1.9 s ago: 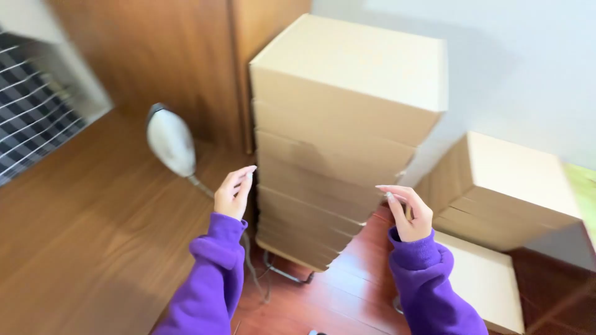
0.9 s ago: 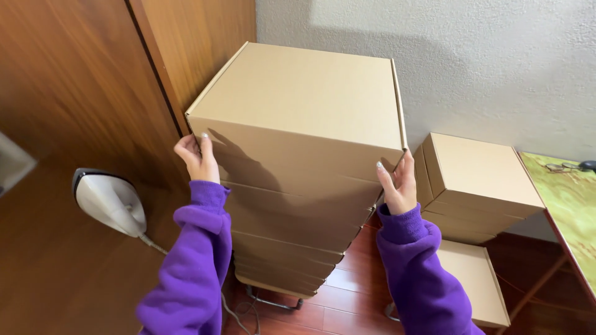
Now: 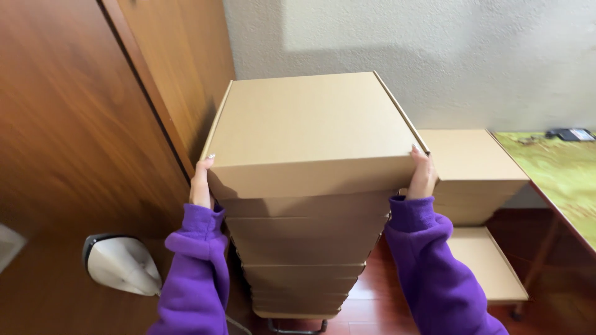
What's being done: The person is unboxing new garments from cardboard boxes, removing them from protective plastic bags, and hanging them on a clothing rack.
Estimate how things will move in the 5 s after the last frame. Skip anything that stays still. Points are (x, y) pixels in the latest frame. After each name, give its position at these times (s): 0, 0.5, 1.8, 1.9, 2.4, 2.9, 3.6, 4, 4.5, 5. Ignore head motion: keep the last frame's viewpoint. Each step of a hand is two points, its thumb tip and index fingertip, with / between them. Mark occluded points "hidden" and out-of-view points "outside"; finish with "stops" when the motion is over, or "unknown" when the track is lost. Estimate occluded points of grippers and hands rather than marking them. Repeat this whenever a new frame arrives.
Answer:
brown cardboard mailer box: (312, 132) (334, 142) outside outside outside outside outside outside outside outside
left hand: (222, 149)/(216, 152) (234, 251)/(221, 235) outside outside outside outside unknown
right hand: (415, 155)/(414, 148) (453, 177)/(461, 167) outside outside outside outside outside outside outside outside

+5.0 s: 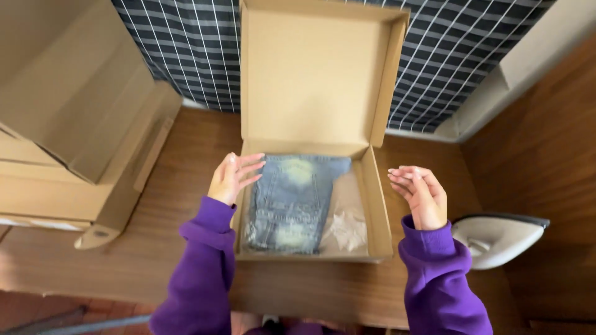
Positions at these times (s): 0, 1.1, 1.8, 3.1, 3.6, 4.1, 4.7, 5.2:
clear plastic zip bag: (335, 212) (325, 215) (322, 212) (315, 220) (314, 217) (316, 220) (318, 223) (317, 215)
blue denim shorts: (293, 203) (293, 203) (298, 204) (298, 190) (298, 195) (296, 199) (296, 199) (293, 195)
left hand: (232, 153)/(252, 158) (263, 224)/(245, 222) (272, 218)/(258, 226) (237, 222)/(225, 209) (237, 215)/(244, 213) (293, 247)/(286, 232) (287, 236)/(286, 237) (290, 234)/(286, 231)
right hand: (416, 174)/(403, 173) (342, 241)/(361, 232) (349, 229)/(348, 224) (389, 219)/(395, 212) (387, 220)/(391, 220) (377, 228)/(374, 220) (333, 240)/(334, 231) (293, 266)/(286, 233)

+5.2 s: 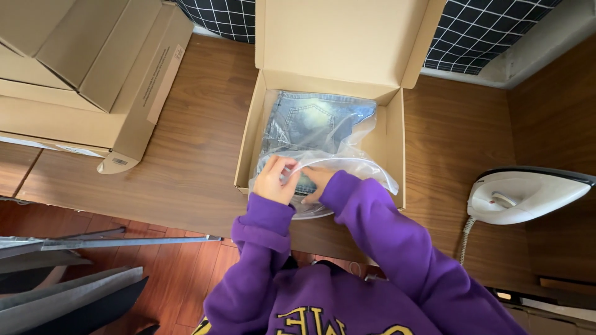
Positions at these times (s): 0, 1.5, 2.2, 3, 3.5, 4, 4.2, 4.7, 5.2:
clear plastic zip bag: (331, 156) (329, 159) (362, 188) (343, 147) (383, 161) (385, 176) stops
blue denim shorts: (307, 135) (313, 136) (352, 164) (574, 233) outside outside outside outside outside
left hand: (299, 171)/(295, 167) (260, 153)/(259, 152) (280, 129)/(280, 123) (267, 110)/(265, 102) (326, 129)/(309, 112) outside/(547, 313) outside outside outside
right hand: (302, 204)/(297, 172) (299, 179)/(289, 154) (382, 184)/(376, 158) (528, 194)/(541, 160) (561, 263)/(584, 218) outside/(580, 320) outside outside outside

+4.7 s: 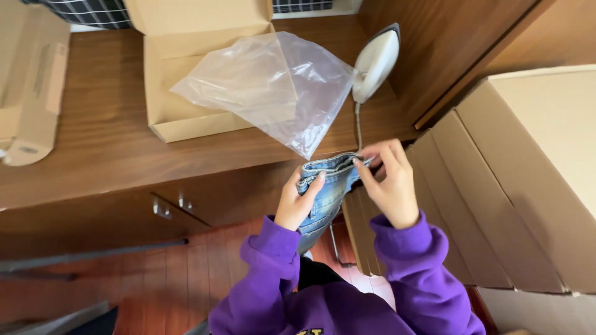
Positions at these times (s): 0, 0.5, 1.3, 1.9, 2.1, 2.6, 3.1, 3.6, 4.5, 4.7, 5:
blue denim shorts: (324, 195) (286, 188) (255, 286) outside outside outside outside (224, 300) (291, 248) (289, 255) (289, 260)
white wire hanger: hidden hidden hidden outside outside outside outside (49, 219) (212, 258) (218, 273) (216, 291)
left hand: (329, 178)/(323, 170) (282, 178)/(278, 187) outside outside outside outside outside outside outside outside outside
right hand: (359, 161)/(361, 155) (300, 209)/(302, 195) (256, 163)/(257, 157) (136, 280)/(135, 296) outside outside (24, 308)/(72, 323) (212, 155)/(233, 181) (274, 157)/(298, 155) (279, 169)/(301, 155) (282, 168)/(301, 157)

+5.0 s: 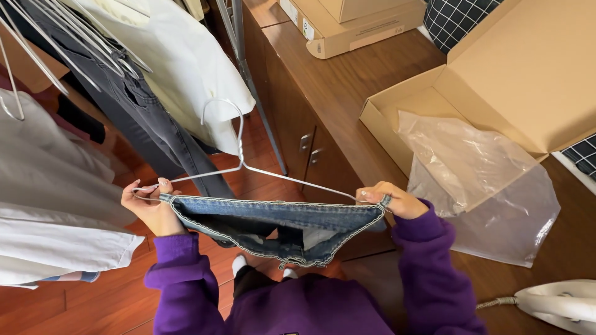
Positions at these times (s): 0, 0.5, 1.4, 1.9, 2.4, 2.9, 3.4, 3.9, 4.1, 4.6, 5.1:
blue denim shorts: (279, 229) (278, 227) (288, 207) (302, 217) (311, 202) (324, 200) (328, 154) (272, 102) (252, 82) (257, 63) (264, 61)
white wire hanger: (244, 172) (262, 179) (290, 155) (301, 166) (310, 151) (334, 147) (320, 76) outside outside outside outside
left hand: (164, 178)/(138, 183) (165, 176)/(164, 185) (178, 180)/(195, 188) (214, 201)/(225, 208) (189, 187)/(200, 172) (224, 140)/(228, 155) (235, 106)/(231, 96) (207, 47)/(197, 33) (194, 35)/(186, 20) (169, 17)/outside (180, 23)/(186, 8)
right hand: (362, 194)/(384, 212) (352, 202)/(361, 214) (389, 150)/(378, 156) (388, 148)/(382, 157) (413, 148)/(403, 155) (425, 177)/(415, 196) (398, 148)/(379, 161) (279, 65)/(270, 80) (254, 34)/(246, 49) (241, 4)/(233, 16) (254, 15)/(260, 12)

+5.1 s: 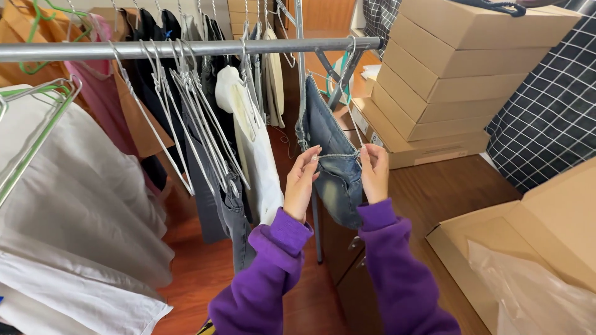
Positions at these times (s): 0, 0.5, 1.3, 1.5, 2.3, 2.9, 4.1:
clear plastic zip bag: (531, 296) (531, 296) (531, 296) (531, 296) outside outside outside
white wire hanger: (346, 100) (346, 95) (361, 135) stops
left hand: (315, 159)/(318, 146) (308, 155)/(315, 145) (384, 221)/(381, 230) (416, 252)/(413, 264) (491, 333)/outside (456, 324)/(447, 328) outside
right hand: (364, 150)/(367, 146) (400, 164)/(397, 161) outside outside outside outside outside

